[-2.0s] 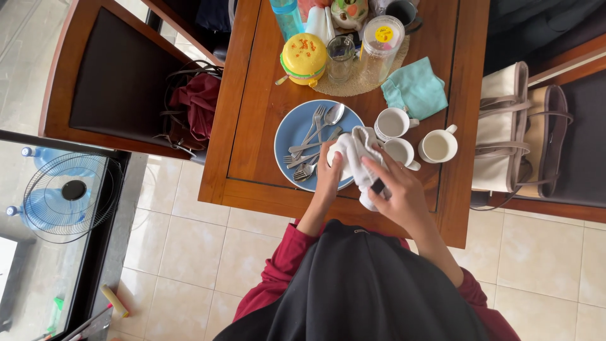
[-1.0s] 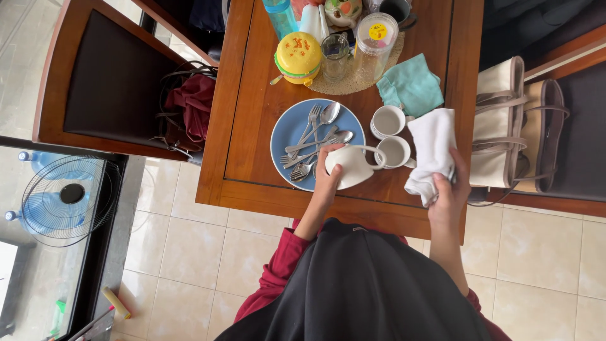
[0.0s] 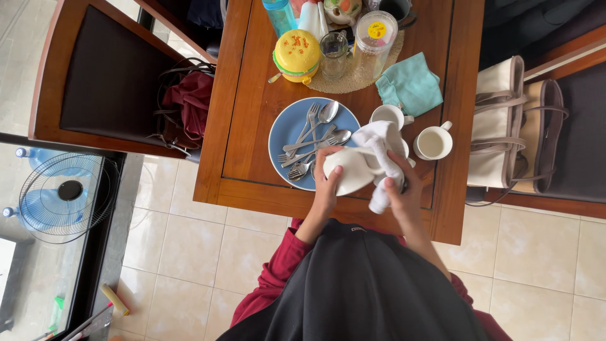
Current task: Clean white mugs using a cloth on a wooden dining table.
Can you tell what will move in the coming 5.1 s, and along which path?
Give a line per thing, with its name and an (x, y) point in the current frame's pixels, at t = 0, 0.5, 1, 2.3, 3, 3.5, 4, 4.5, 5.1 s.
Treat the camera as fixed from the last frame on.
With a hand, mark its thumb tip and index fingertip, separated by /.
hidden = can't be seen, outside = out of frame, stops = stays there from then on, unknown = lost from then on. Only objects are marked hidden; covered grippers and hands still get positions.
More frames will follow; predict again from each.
white cloth: (382, 157) (379, 156) (388, 158) (387, 164) (381, 166) (368, 193) (360, 198) (376, 188) (387, 168)
plain white mug: (348, 170) (357, 177) (350, 169) (357, 175) (351, 182) (345, 198) (339, 221) (336, 195) (350, 176)
left hand: (340, 167)/(339, 150) (361, 174)/(355, 156) (352, 167)/(343, 149) (358, 175)/(353, 152) (337, 159)/(346, 153) (353, 166)/(347, 160) (337, 175)/(360, 152) (326, 145)/(339, 145) (323, 146)/(324, 141)
right hand: (390, 178)/(397, 155) (372, 175)/(373, 153) (387, 176)/(387, 160) (380, 167)/(387, 151) (390, 171)/(389, 162) (366, 191)/(366, 178) (371, 215)/(349, 188) (367, 211)/(364, 176) (354, 211)/(377, 154)

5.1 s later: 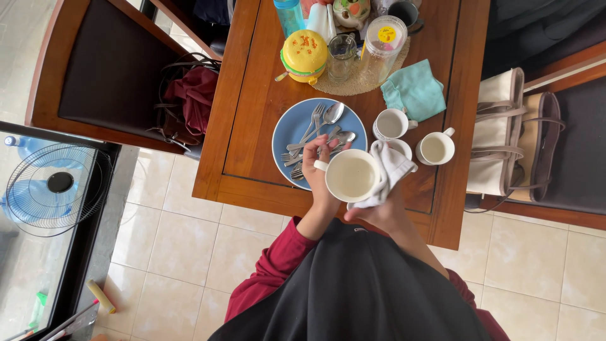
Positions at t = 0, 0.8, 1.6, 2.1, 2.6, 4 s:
white cloth: (390, 169) (399, 165) (362, 179) (388, 161) (397, 166) (370, 183)
plain white mug: (352, 176) (364, 168) (346, 156) (353, 168) (367, 177) (361, 189)
left hand: (326, 145)/(328, 140) (350, 157)/(361, 139) (335, 154)/(344, 134) (341, 170)/(348, 143) (355, 179)/(365, 152) (357, 177)/(361, 155)
right hand: (356, 210)/(380, 155) (381, 184)/(387, 158) (348, 190)/(356, 170) (376, 177)/(382, 160) (391, 181)/(387, 154) (366, 207)/(373, 187)

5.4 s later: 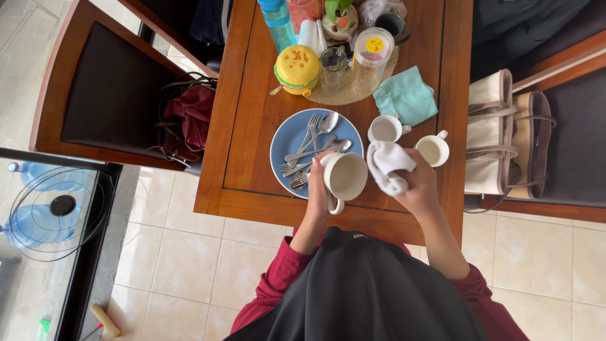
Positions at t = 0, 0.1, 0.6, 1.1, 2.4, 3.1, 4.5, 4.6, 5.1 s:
white cloth: (388, 165) (386, 165) (371, 163) (364, 183) (386, 154) (382, 159) (376, 169) (371, 170) (370, 170)
plain white mug: (344, 176) (348, 180) (342, 172) (345, 180) (339, 167) (350, 173) (343, 161) (335, 158) (337, 165)
left hand: (312, 159)/(334, 152) (320, 159)/(341, 155) (330, 164)/(331, 151) (338, 161)/(347, 155) (323, 158)/(325, 144) (335, 159)/(358, 156) (325, 160)/(328, 138) (316, 159)/(325, 138) (321, 155)/(335, 139)
right hand: (382, 181)/(386, 171) (374, 178)/(384, 159) (357, 183)/(364, 162) (361, 195)/(364, 176) (385, 165)/(394, 144) (361, 197)/(379, 149) (372, 180)/(369, 160) (358, 191)/(370, 161) (356, 191)/(376, 148)

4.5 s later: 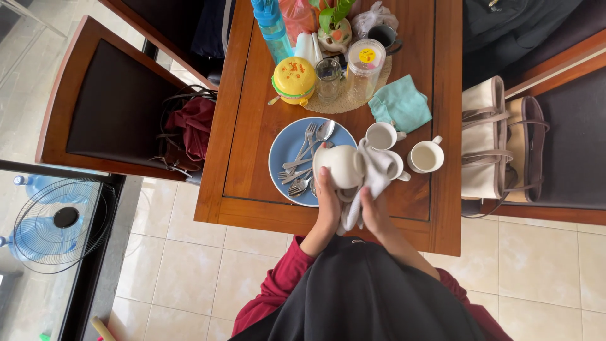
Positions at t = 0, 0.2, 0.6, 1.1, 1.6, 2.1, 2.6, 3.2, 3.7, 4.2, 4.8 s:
white cloth: (372, 175) (367, 176) (365, 175) (372, 159) (310, 171) (324, 166) (339, 191) (363, 190) (429, 188) (411, 185) (474, 194)
plain white mug: (339, 168) (331, 165) (333, 171) (345, 178) (262, 145) (259, 124) (263, 124) (236, 122) stops
left hand: (321, 167)/(324, 146) (312, 166)/(321, 146) (318, 163)/(330, 147) (342, 183)/(326, 155) (283, 149)/(249, 126) (272, 133)/(255, 106) (277, 131)/(260, 104) (312, 162)/(305, 143) (404, 193)/(398, 158) (415, 193)/(414, 159) (460, 204)/(477, 184)
right hand: (369, 186)/(365, 166) (355, 197)/(366, 168) (352, 197)/(370, 154) (387, 169)/(363, 149) (319, 148)/(312, 149) (336, 149)/(339, 140) (349, 179)/(352, 173) (358, 186)/(367, 178) (425, 185)/(438, 168) (412, 186)/(435, 171) (370, 206)/(361, 191)

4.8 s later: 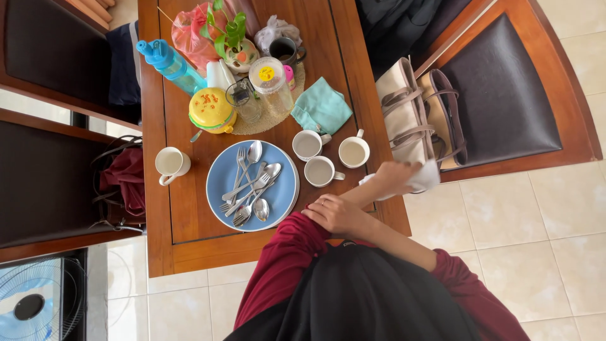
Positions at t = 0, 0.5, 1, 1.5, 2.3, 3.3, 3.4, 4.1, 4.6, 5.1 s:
white cloth: (417, 177) (363, 124) (419, 149) (414, 165) (371, 174) (289, 183) (276, 184) (271, 190) (266, 209) (263, 193)
plain white mug: (353, 152) (353, 152) (353, 152) (368, 154) (355, 175) (268, 221) (254, 223) (247, 224) (214, 204) (206, 208)
left hand: (408, 190)/(417, 168) (364, 111)/(360, 106) (360, 154)/(374, 131) (370, 148)/(371, 143) (362, 206)/(343, 153) (278, 221)/(266, 207) (264, 221)/(264, 222) (259, 225)/(252, 214) (231, 206)/(229, 199) (234, 215)/(231, 203)
right hand: (317, 223)/(304, 211) (332, 210)/(332, 184) (407, 158)/(427, 138) (404, 174)/(421, 158) (383, 186)/(365, 166) (295, 185)/(289, 179) (279, 201)/(274, 189) (278, 184)/(271, 189) (260, 204)/(263, 193) (264, 211)/(268, 189)

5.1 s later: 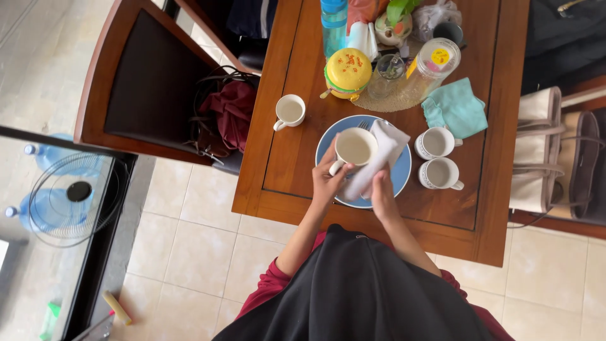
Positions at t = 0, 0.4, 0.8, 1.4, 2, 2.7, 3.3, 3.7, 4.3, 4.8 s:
white cloth: (380, 155) (369, 156) (370, 152) (370, 146) (356, 174) (378, 152) (391, 150) (360, 183) (364, 144) (368, 160)
plain white mug: (356, 148) (353, 160) (334, 154) (334, 172) (335, 173) (333, 153) (357, 149) (356, 167) (338, 139) (332, 134)
left hand: (354, 166)/(351, 153) (337, 160)/(343, 147) (323, 144)/(330, 130) (331, 156)/(340, 131) (333, 161)/(343, 141) (329, 162)/(331, 135) (340, 171)/(332, 150) (339, 173)/(340, 168) (321, 149)/(337, 152) (301, 144)/(319, 134)
right hand: (381, 173)/(380, 154) (369, 178)/(366, 154) (337, 181)/(362, 155) (361, 175)/(366, 156) (363, 165)/(352, 151) (345, 182)/(366, 157) (355, 164)/(386, 148) (396, 160)/(354, 147) (341, 167)/(356, 142) (353, 183)/(354, 164)

